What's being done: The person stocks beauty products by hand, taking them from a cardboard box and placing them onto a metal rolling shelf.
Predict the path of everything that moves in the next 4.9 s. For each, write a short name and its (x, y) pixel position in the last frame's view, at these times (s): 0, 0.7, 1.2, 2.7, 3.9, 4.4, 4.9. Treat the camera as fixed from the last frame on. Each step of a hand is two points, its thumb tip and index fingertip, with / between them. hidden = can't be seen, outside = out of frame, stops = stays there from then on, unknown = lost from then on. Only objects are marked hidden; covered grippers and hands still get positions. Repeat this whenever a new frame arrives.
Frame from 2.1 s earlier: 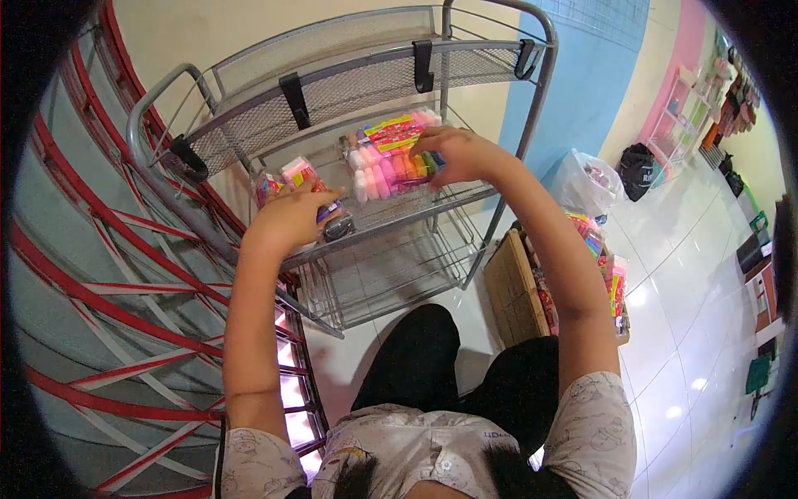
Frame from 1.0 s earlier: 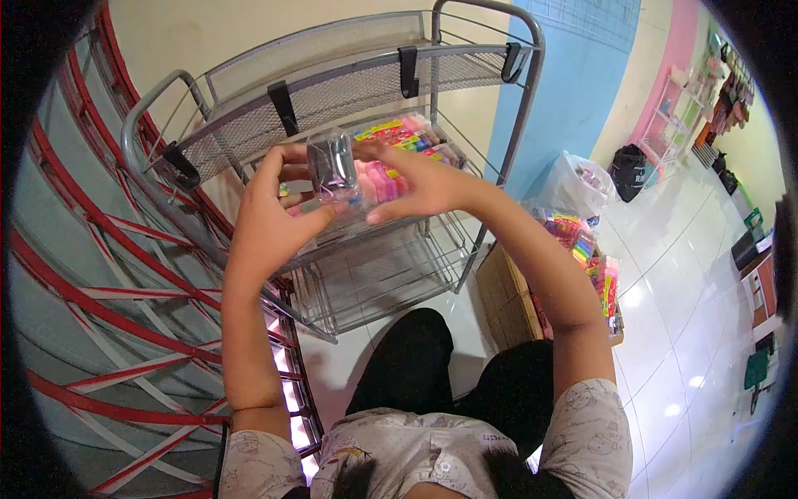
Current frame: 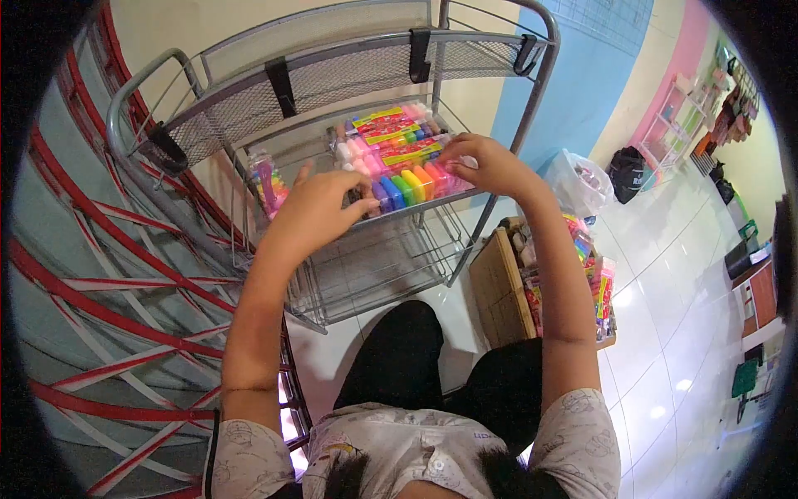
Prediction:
rainbow clay pack: (409, 187) (410, 185) (414, 186) (428, 182) stops
rainbow clay pack: (268, 185) (268, 185) (268, 185) (327, 178) stops
rainbow clay pack: hidden hidden hidden (568, 267) (577, 260) (510, 245) (255, 210)
rainbow clay pack: (603, 289) (603, 289) (603, 289) (602, 285) (608, 288) (558, 271) (297, 209)
left hand: (371, 206)/(367, 191) (352, 175)/(358, 167) (317, 166)/(308, 136) (331, 222)/(312, 175) (578, 297)/(573, 251) (494, 293)/(490, 238) (278, 270)/(235, 220)
right hand: (449, 173)/(441, 158) (435, 175)/(433, 160) (430, 165)/(438, 159) (592, 307)/(586, 309) (595, 292)/(609, 297) (560, 299)/(564, 271) (301, 260)/(321, 185)

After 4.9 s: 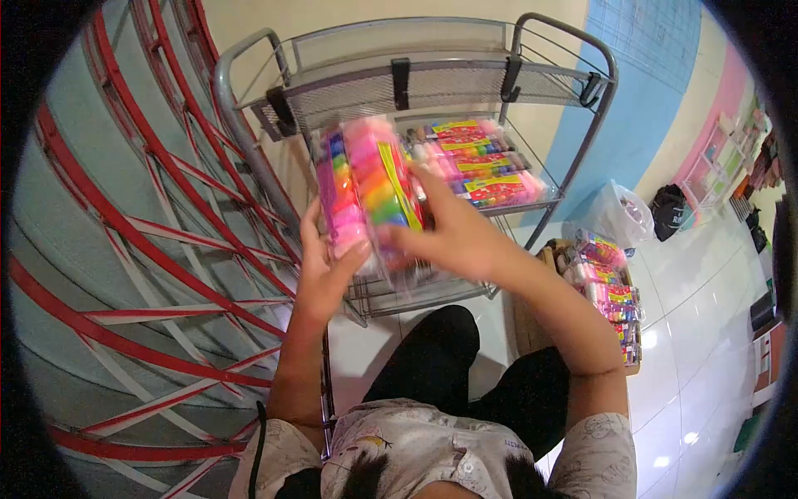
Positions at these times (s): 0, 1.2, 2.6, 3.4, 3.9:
rainbow clay pack: (340, 190) (339, 182) (337, 164) stops
rainbow clay pack: (387, 193) (366, 174) stops
pair of rainbow clay packs: hidden (601, 300) (601, 300) (596, 294) (547, 246)
left hand: (364, 243)/(322, 194) (334, 192)/(324, 182) (378, 203)/(378, 167) (388, 197)/(377, 170) (354, 163)/(343, 134)
right hand: (390, 237)/(410, 177) (374, 215)/(390, 199) (602, 279)/(600, 258) (607, 322)/(610, 280) (572, 272)/(560, 195)

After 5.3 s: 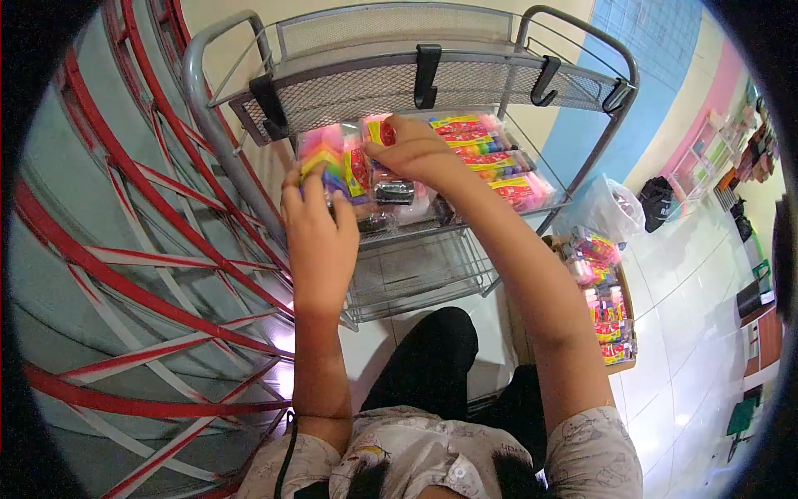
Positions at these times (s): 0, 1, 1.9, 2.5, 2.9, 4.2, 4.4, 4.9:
pair of rainbow clay packs: (355, 162) (340, 164) (340, 162) stops
rainbow clay pack: (595, 247) (595, 247) (595, 247) (595, 247) (592, 242) (399, 168) stops
left hand: (335, 197)/(320, 164) (335, 202)/(314, 178) (342, 211)/(332, 187) (377, 217)/(374, 192) (424, 227)/(424, 227) outside (227, 473)/outside (486, 397)/(533, 391)
right hand: (363, 145)/(392, 129) (341, 153)/(363, 144) (360, 168)/(375, 158) (503, 242)/(510, 229) (599, 250)/(609, 234) (382, 136)/(403, 129) (444, 154)/(450, 135) (613, 346)/(614, 315)

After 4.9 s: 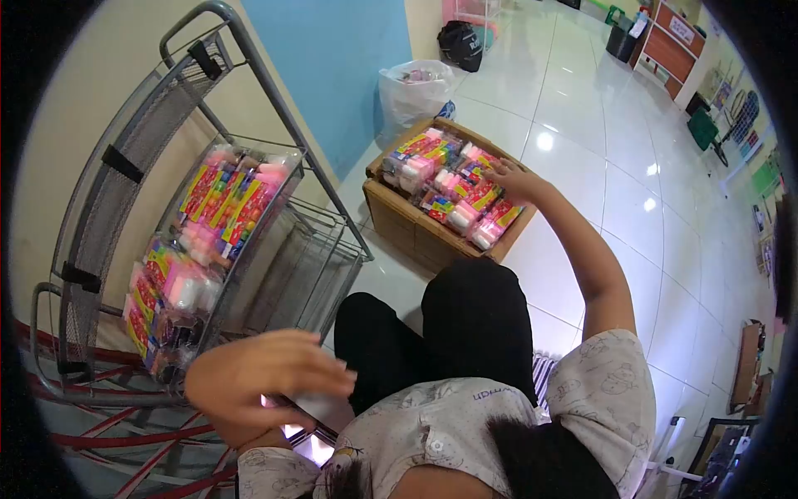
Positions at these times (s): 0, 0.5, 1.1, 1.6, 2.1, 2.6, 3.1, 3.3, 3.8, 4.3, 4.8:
pair of rainbow clay packs: (487, 212) (470, 209) (383, 197) (167, 216) (196, 206) (190, 189) stops
pair of rainbow clay packs: hidden hidden hidden hidden hidden (473, 192) (472, 191) (470, 193) (438, 124) (224, 233) (231, 219)
left hand: (308, 424)/(348, 387) outside/(315, 496) (203, 357)/(184, 333) (178, 323)/(157, 308) (178, 321)/(162, 304) (176, 316)/(158, 303) (173, 314)/(158, 301) (175, 314)/(158, 301) (177, 316)/(159, 301) (177, 323)/(157, 309) (177, 323)/(155, 309)
right hand: (506, 197)/(481, 173) (505, 220)/(464, 181) (466, 210)/(413, 140) (219, 204)/(178, 163) (226, 203)/(186, 197) (444, 163)/(440, 144) (465, 211)/(475, 163) (465, 211)/(472, 160) (465, 163)/(417, 90) (254, 225)/(164, 214) (244, 233)/(187, 211)

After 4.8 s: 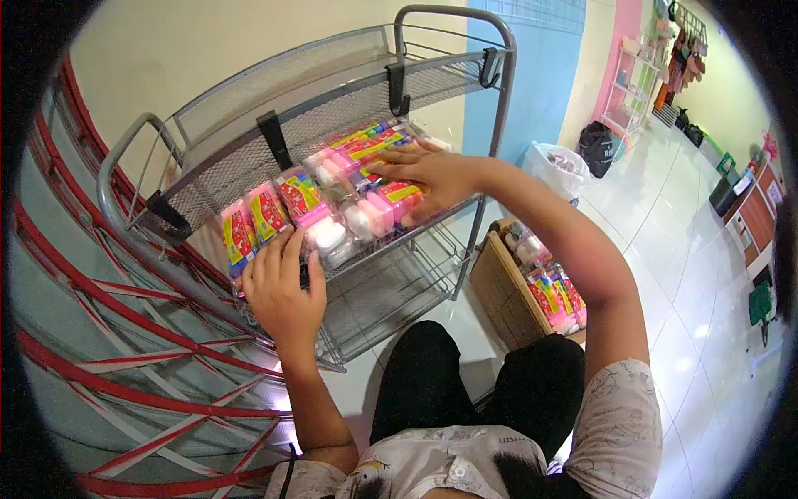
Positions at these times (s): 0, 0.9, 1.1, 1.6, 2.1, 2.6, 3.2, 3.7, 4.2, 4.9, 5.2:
rainbow clay pack: (549, 301) (555, 295) (563, 294) (547, 303) (581, 281) (534, 257) (480, 228) (422, 233) outside (198, 139) (198, 139)
rainbow clay pack: (569, 297) (569, 297) (569, 297) (569, 297) (592, 282) (568, 265) (535, 250) (504, 231) outside (246, 91) (238, 128)
left hand: (311, 255)/(297, 229) (361, 290)/(371, 274) (357, 293)/(367, 278) (385, 294)/(395, 282) (388, 299)/(399, 288) (537, 289)/(529, 257) (509, 278)/(493, 243) (472, 297)/(438, 244) (55, 370)/(38, 254) (135, 212)/(133, 189) (136, 215)/(130, 182)
right hand: (415, 220)/(369, 167) (549, 301)/(560, 298) (562, 300)/(575, 299) (542, 299)/(556, 306) (592, 278)/(582, 291) (596, 257)/(567, 253) (548, 272)/(537, 246) (504, 340)/(519, 218) outside (183, 111)/(215, 114) (175, 130)/(216, 133)

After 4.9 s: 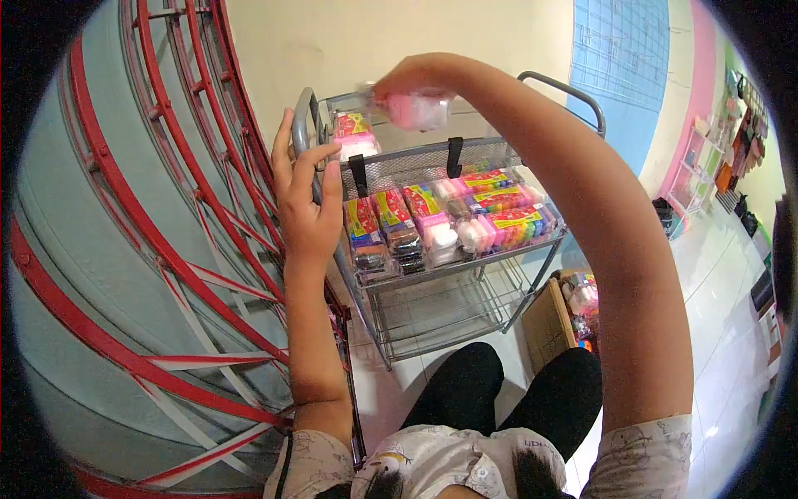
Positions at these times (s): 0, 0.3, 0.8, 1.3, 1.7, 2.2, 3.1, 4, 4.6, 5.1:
rainbow clay pack: (411, 107) (390, 132) (382, 120) stops
bunch of rainbow clay packs: (626, 338) (626, 338) (626, 338) (622, 338) (621, 336) (615, 333) (494, 70) (462, 116) (436, 101) (436, 101)
rainbow clay pack: hidden hidden hidden hidden hidden hidden (645, 255) (645, 255) (616, 339) (647, 319)
left hand: (332, 160)/(334, 143) (336, 162)/(339, 137) (354, 140)/(364, 110) (393, 121)/(387, 107) (398, 134)/(388, 112) (423, 133)/(408, 113) (441, 143)/(424, 130) (439, 139)/(423, 134) unknown
right hand: (370, 104)/(388, 116) (350, 114)/(375, 130) (656, 184)/(647, 182) (609, 355)/(638, 334) (598, 359)/(624, 326) (604, 354)/(630, 321) (542, 90)/(491, 33) (500, 119)/(477, 87) (614, 344)/(630, 337) (648, 317)/(651, 316)

